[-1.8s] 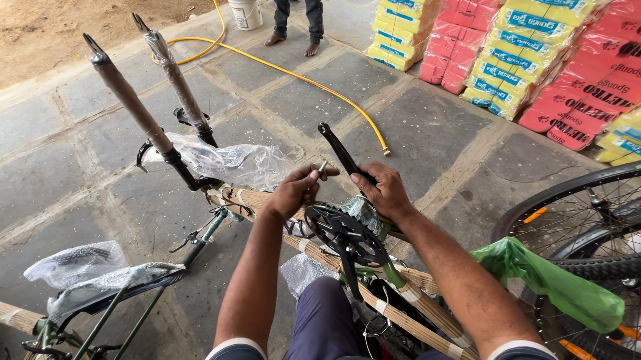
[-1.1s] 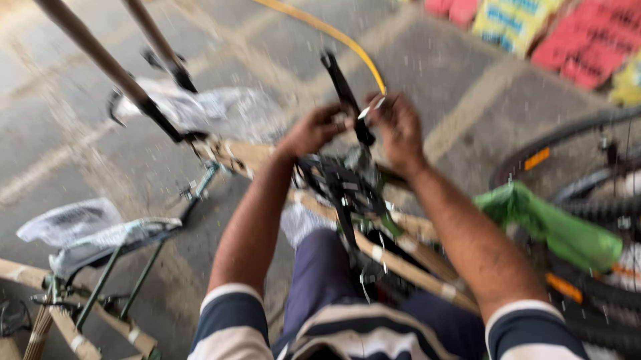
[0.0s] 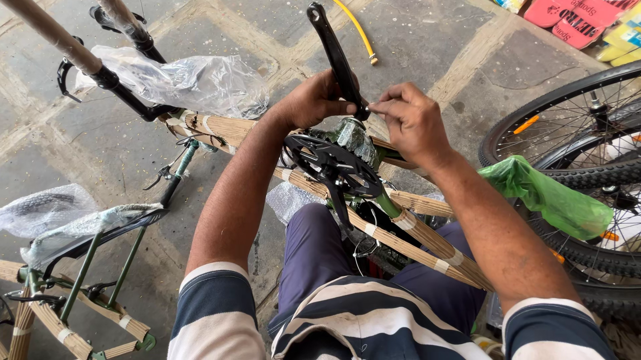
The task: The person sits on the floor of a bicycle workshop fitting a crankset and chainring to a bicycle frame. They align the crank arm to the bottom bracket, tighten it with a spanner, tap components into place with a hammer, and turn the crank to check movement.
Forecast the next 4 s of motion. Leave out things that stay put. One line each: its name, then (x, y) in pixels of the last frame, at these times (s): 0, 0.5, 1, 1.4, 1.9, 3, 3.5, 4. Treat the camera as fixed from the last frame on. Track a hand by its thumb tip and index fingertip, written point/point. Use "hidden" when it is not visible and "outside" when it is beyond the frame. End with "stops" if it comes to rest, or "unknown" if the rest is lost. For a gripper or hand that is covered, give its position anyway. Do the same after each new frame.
black crank arm: (339, 60) (338, 59) (333, 69) (328, 67) (329, 64) (321, 75) (303, 69) hidden
black chainring with crank arm: (334, 168) (334, 168) (334, 168) (331, 169) (327, 170) (325, 171) (316, 169) (316, 169)
silver cotter pin: (368, 108) (367, 107) (353, 105) stops
left hand: (354, 110)/(357, 88) (354, 107)/(360, 87) (351, 105)/(355, 83) (355, 104)/(355, 91) (363, 102)/(352, 97) (360, 106)/(357, 114) (326, 106)/(331, 112) (289, 96)/(293, 86)
right hand: (380, 108)/(370, 106) (377, 107)/(369, 114) (386, 118)/(389, 101) (354, 262)/(361, 231) (367, 234)/(354, 232) (354, 250)/(353, 234) (405, 315)/(411, 287) (448, 319)/(448, 319)

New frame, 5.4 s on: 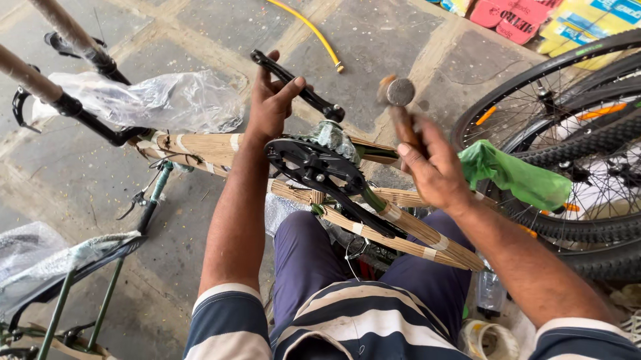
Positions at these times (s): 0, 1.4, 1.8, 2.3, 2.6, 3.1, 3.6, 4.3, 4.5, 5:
black crank arm: (297, 86) (299, 85) (298, 85) (380, 74) (417, 107) stops
wooden-handled hammer: (403, 115) (533, 77) (425, 91) (550, 279) hidden hidden hidden hidden hidden hidden
left hand: (298, 81)/(275, 54) (301, 78)/(280, 53) (300, 76)/(281, 53) (363, 81)/(374, 26) (339, 198)/(336, 169) (303, 237)/(325, 228) (295, 256)/(334, 215) (321, 267)/(330, 237) (315, 257)/(323, 235) (310, 248)/(318, 229)
right hand: (405, 145)/(409, 114) (516, 70)/(516, 46) (423, 135)/(428, 110) (524, 276)/(535, 274) (449, 289)/(455, 292) (485, 278)/(487, 280) (359, 267)/(343, 254) (347, 102)/(339, 94) (343, 99)/(335, 94) (336, 104)/(334, 96)

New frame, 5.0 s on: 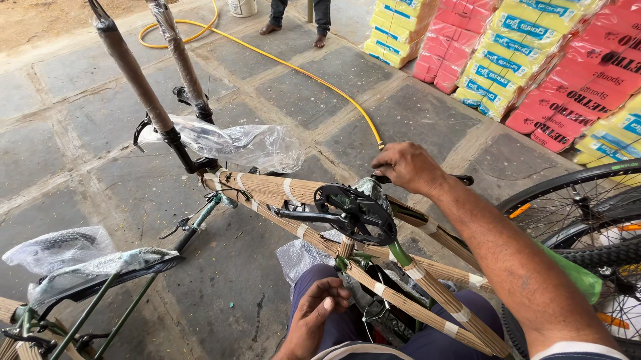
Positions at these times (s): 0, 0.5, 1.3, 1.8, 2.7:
left hand: (330, 298)/(340, 283) (321, 294)/(330, 281) (317, 296)/(326, 282) (316, 298)/(324, 284) (315, 303)/(323, 286)
right hand: (375, 173)/(375, 166) (373, 172)/(375, 167) (375, 153)/(381, 154) (383, 152)/(386, 152) (373, 175)/(386, 173)

